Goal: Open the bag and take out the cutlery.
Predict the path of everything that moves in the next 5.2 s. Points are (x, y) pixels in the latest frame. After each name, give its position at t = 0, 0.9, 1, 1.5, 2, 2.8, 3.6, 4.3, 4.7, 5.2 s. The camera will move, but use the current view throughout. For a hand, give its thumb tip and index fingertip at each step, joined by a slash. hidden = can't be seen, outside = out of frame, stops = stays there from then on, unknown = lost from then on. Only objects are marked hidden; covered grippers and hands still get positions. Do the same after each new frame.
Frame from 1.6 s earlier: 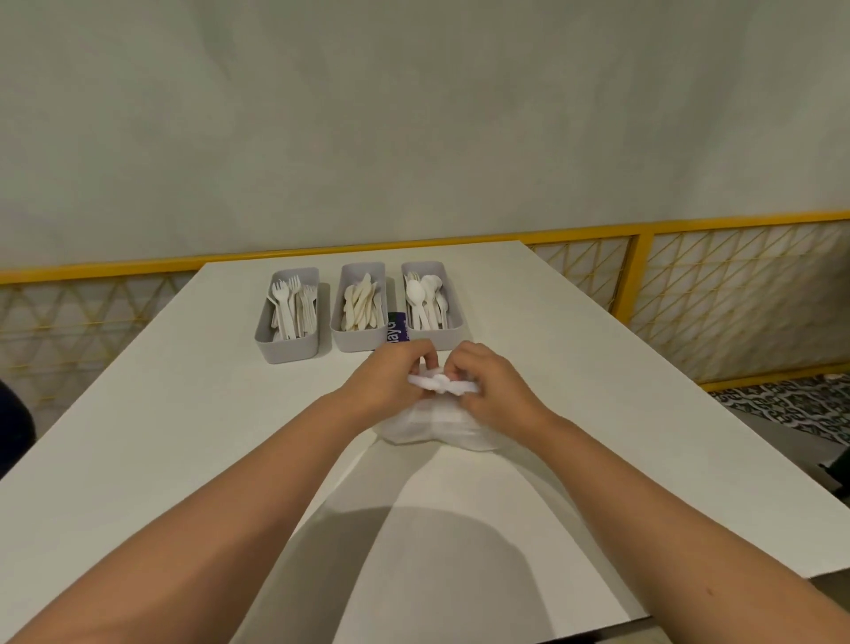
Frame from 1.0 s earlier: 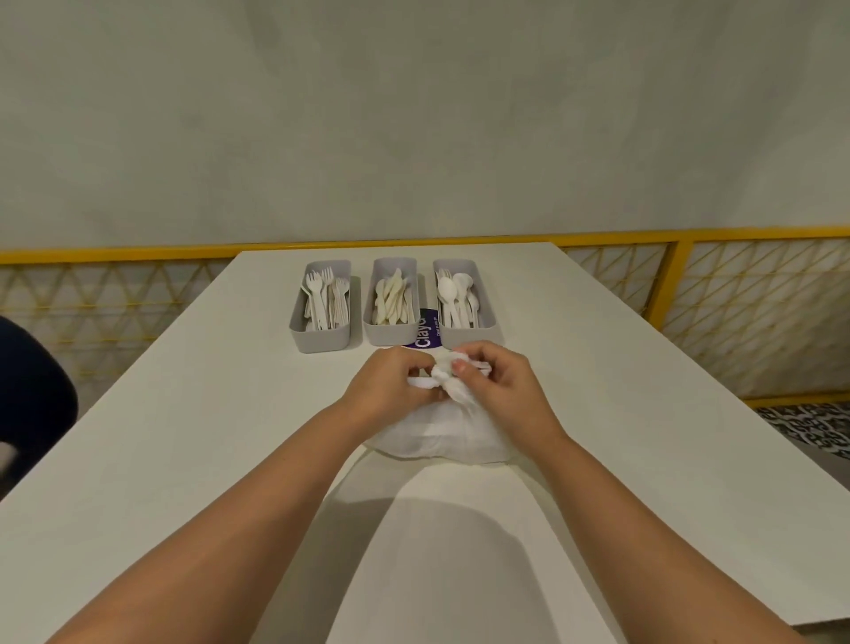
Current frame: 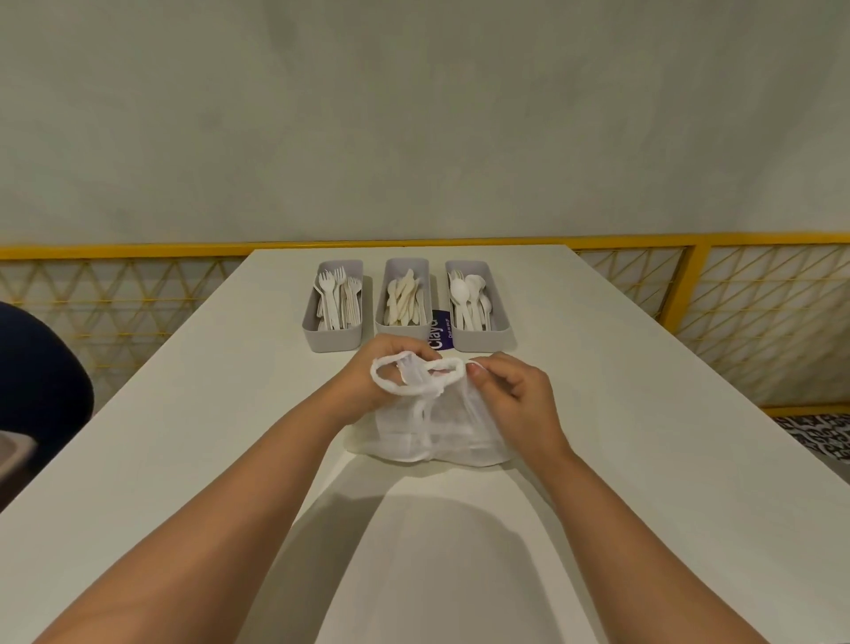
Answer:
white plastic bag: (432, 418) (427, 423) (425, 422) (419, 421) (416, 399) (411, 368) (417, 390) (421, 419) (413, 418) (413, 429)
left hand: (431, 377)/(443, 370) (443, 367)/(436, 364) (445, 373)/(436, 364) (437, 378)/(435, 368) (450, 344)/(447, 335) (390, 264)/(387, 248) (379, 277)/(382, 312) (320, 349)/(335, 349) (347, 358)/(362, 356) (308, 390)/(325, 376)
right hand: (470, 367)/(454, 368) (434, 362)/(434, 372) (441, 369)/(438, 359) (447, 364)/(444, 361) (461, 337)/(447, 269) (459, 269)/(436, 258) (495, 281)/(476, 271) (491, 389)/(484, 387) (513, 355)/(503, 341) (488, 393)/(483, 407)

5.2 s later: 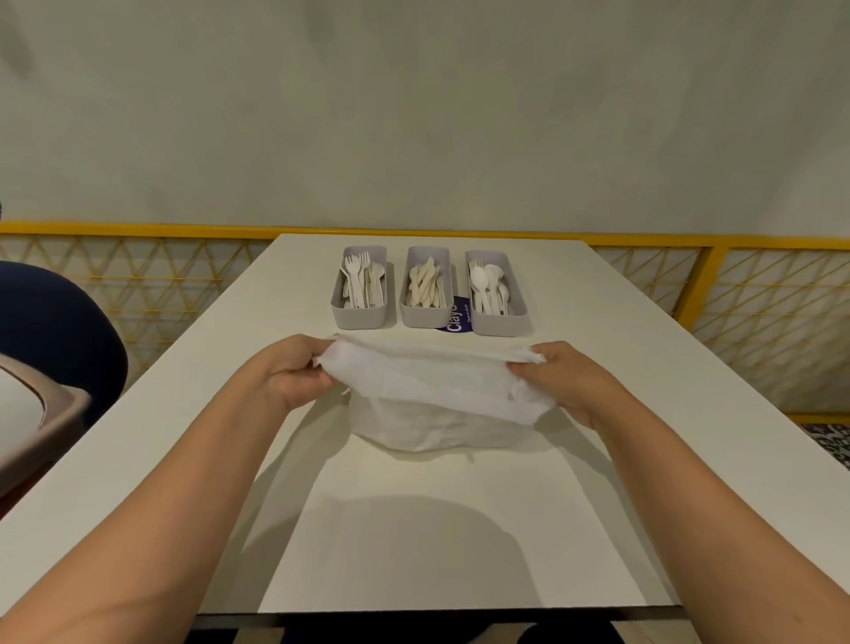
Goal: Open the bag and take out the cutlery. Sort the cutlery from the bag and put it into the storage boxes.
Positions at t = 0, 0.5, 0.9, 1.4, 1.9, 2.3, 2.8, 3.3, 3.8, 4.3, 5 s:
white plastic bag: (438, 396) (439, 406) (426, 393) (444, 390) (430, 403) (429, 410) (434, 416) stops
bunch of white plastic cutlery: hidden hidden hidden hidden hidden hidden hidden (416, 399) (409, 353) (421, 327) (394, 289)
left hand: (341, 358)/(359, 344) (349, 380)/(359, 377) (342, 361)/(351, 348) (401, 347)/(407, 337) (421, 418)/(423, 379) (417, 433)/(418, 356) (403, 440)/(415, 355) (391, 436)/(404, 346) (397, 401)/(384, 305) (431, 283)/(453, 303) (403, 257)/(418, 262)
right hand: (508, 368)/(503, 380) (491, 373)/(491, 366) (530, 365)/(510, 351) (512, 335)/(507, 306) (449, 418)/(428, 369) (446, 414)/(430, 394) (417, 420)/(421, 401) (425, 419)/(413, 404) (427, 387)/(422, 383) (394, 316)/(383, 318) (407, 286)/(408, 278)

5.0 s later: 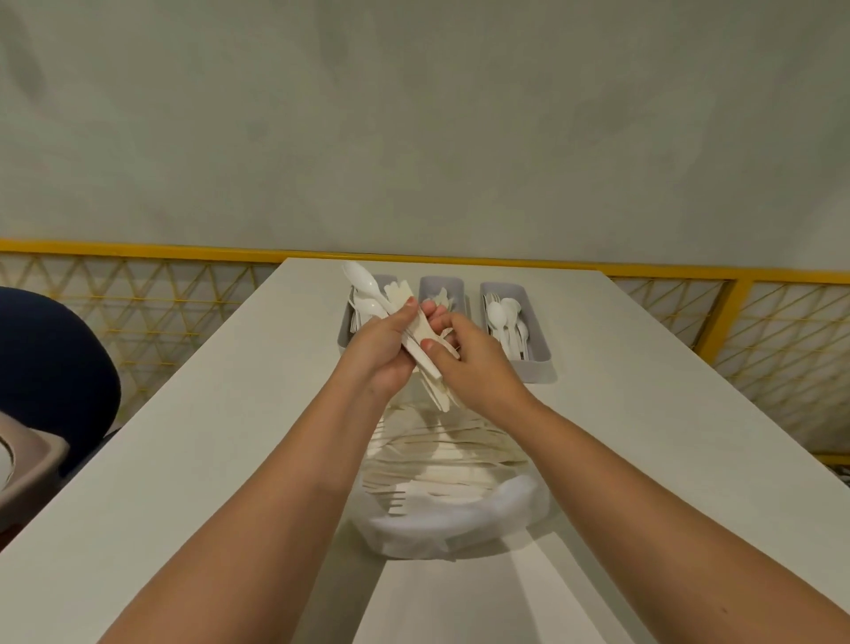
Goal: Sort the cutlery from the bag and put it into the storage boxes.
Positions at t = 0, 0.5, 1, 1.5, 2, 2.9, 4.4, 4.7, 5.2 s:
bunch of white plastic cutlery: (409, 337) (411, 325) (382, 313) (377, 322) (389, 326) (371, 319) (384, 309) (380, 306) (375, 311)
few white plastic knives: hidden (431, 317) (447, 304) (456, 310) hidden hidden hidden hidden hidden
left hand: (419, 300)/(436, 307) (426, 303)/(442, 300) (397, 289)/(411, 298) (395, 303)/(404, 300) (407, 300)/(423, 307) (378, 296)/(387, 289) (394, 284)/(395, 280) (385, 287)/(388, 271) (390, 280)/(406, 279)
right hand: (424, 335)/(424, 325) (424, 309)/(425, 324) (439, 283)/(429, 292) (457, 308)/(446, 306) (392, 284)/(396, 296) (387, 311)/(381, 307) (393, 289)/(386, 297) (391, 286)/(382, 293) (394, 277)/(388, 278)

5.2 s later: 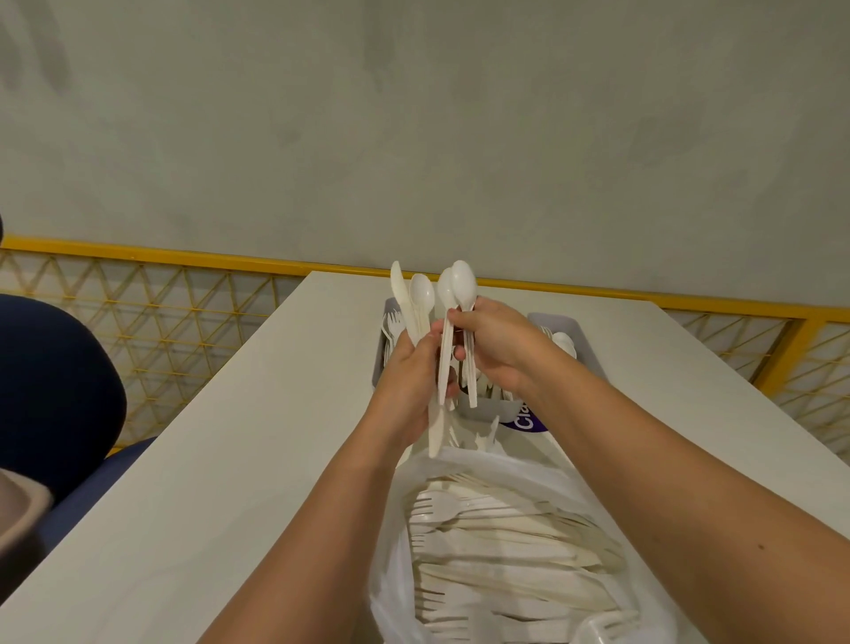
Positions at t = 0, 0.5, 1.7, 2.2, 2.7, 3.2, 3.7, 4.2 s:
bunch of white plastic cutlery: (425, 356) (430, 359) (445, 363) (437, 361) (447, 363) (448, 374) (432, 350) (445, 342)
few white plastic spoons: (460, 325) (462, 295) (489, 334) (578, 327) hidden hidden hidden hidden
white plastic knife: hidden hidden (451, 321) (419, 318) (432, 319) (449, 322) (497, 369) (490, 361)
white plastic fork: hidden hidden hidden (443, 390) (445, 392) (441, 381) (424, 356) (434, 345)
left hand: (445, 320)/(463, 318) (439, 334)/(456, 335) (455, 338)/(475, 349) (435, 326)/(453, 331) (448, 333)/(468, 331) (453, 331)/(479, 331) (433, 311)/(458, 302) (474, 327)/(480, 300)
right hand: (448, 315)/(439, 313) (462, 302)/(455, 285) (464, 322)/(461, 335) (558, 298)/(558, 319) (528, 323)/(523, 306) (443, 308)/(446, 320) (447, 325)/(455, 353) (448, 341)/(438, 348)

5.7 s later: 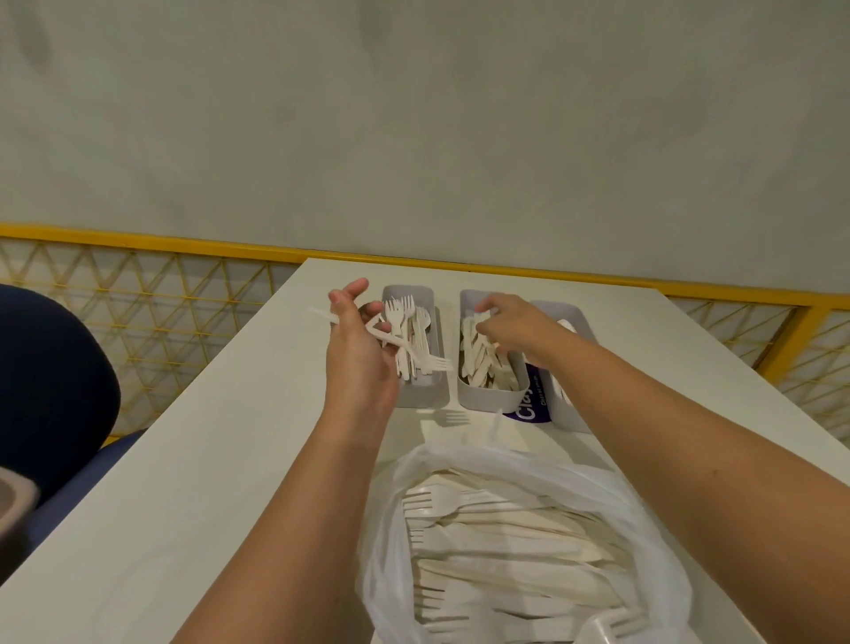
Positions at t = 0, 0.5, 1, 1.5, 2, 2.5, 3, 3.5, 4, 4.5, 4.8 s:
white plastic bag: (523, 550) (523, 550) (523, 550) (523, 550) (510, 576) (510, 555) (507, 554) (515, 553) stops
white plastic fork: (385, 339) (423, 332) (420, 338) hidden hidden hidden hidden hidden hidden hidden hidden
bunch of white plastic cutlery: hidden hidden hidden hidden (473, 495) (489, 493) (482, 456) (542, 357) (521, 356) (478, 352) (467, 353)
white plastic fork: hidden hidden hidden hidden hidden hidden hidden (566, 324) (539, 322) (506, 324) (533, 315)
white plastic spoon: hidden hidden hidden hidden hidden hidden hidden (536, 297) (515, 304) (479, 300) (469, 312)
left hand: (337, 288)/(374, 277) (424, 300)/(437, 282) (392, 367)/(400, 362) (396, 352)/(406, 342) (438, 499)/(445, 490) (379, 429)/(431, 435) (381, 439)/(423, 443) (478, 364)/(497, 359) (543, 356)/(567, 368) (505, 346)/(521, 331) (489, 343)/(504, 345)
right hand: (481, 323)/(470, 311) (416, 314)/(407, 326) (429, 316)/(427, 322) (426, 389)/(420, 400) (471, 523)/(472, 477) (501, 547)/(486, 501) (495, 500)/(504, 495) (520, 315)/(511, 322) (502, 312)/(480, 332) (500, 320)/(507, 332) (533, 305)/(523, 308)

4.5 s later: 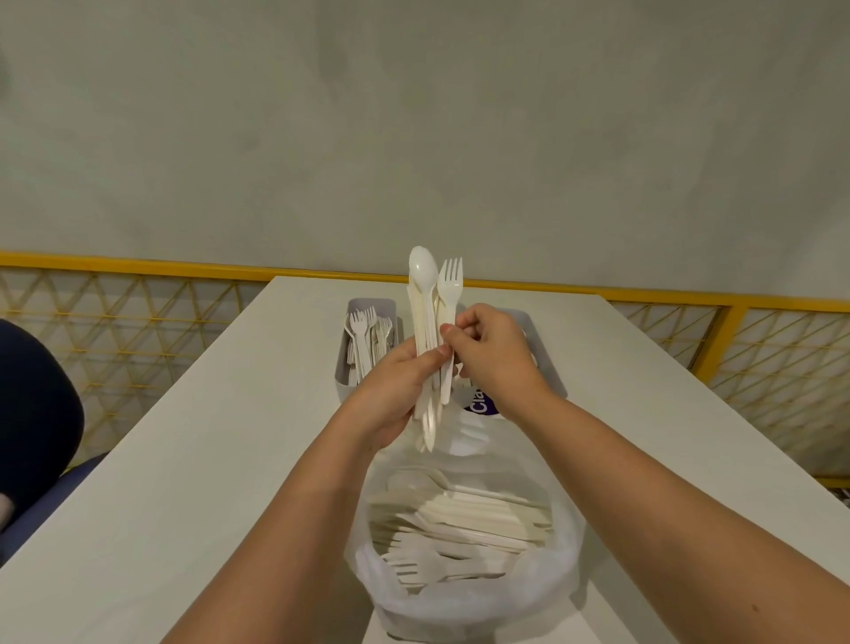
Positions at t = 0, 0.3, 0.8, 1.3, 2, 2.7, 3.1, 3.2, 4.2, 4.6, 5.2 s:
bunch of white plastic cutlery: (428, 351) (418, 352) (345, 344) (345, 344) (369, 352) (388, 357) (392, 361) (395, 363) (393, 368) (401, 369) (402, 378)
white plastic fork: (449, 325) (473, 317) (444, 340) hidden hidden hidden hidden hidden hidden hidden hidden
white plastic spoon: (426, 305) (418, 316) (336, 316) (335, 313) (398, 282) (524, 354) hidden hidden hidden hidden hidden
white plastic knife: hidden hidden hidden hidden hidden hidden hidden hidden (434, 268) (422, 325) (413, 340)
left hand: (449, 344)/(464, 331) (437, 343)/(449, 344) (359, 325)/(361, 329) (360, 326)/(369, 329) (391, 337)/(399, 338) (403, 324)/(408, 327) (403, 328)/(423, 328) (405, 333)/(425, 333) (416, 342)/(418, 348) (424, 343)/(431, 353) (424, 343)/(436, 364)
right hand: (444, 322)/(449, 331) (472, 308)/(465, 311) (447, 342)/(441, 336) (379, 297)/(369, 298) (398, 283)/(388, 295) (525, 353)/(527, 347) (405, 344)/(384, 340) (403, 353)/(381, 350) (425, 253)/(416, 261) (401, 287)/(398, 301) (388, 309)/(390, 314)

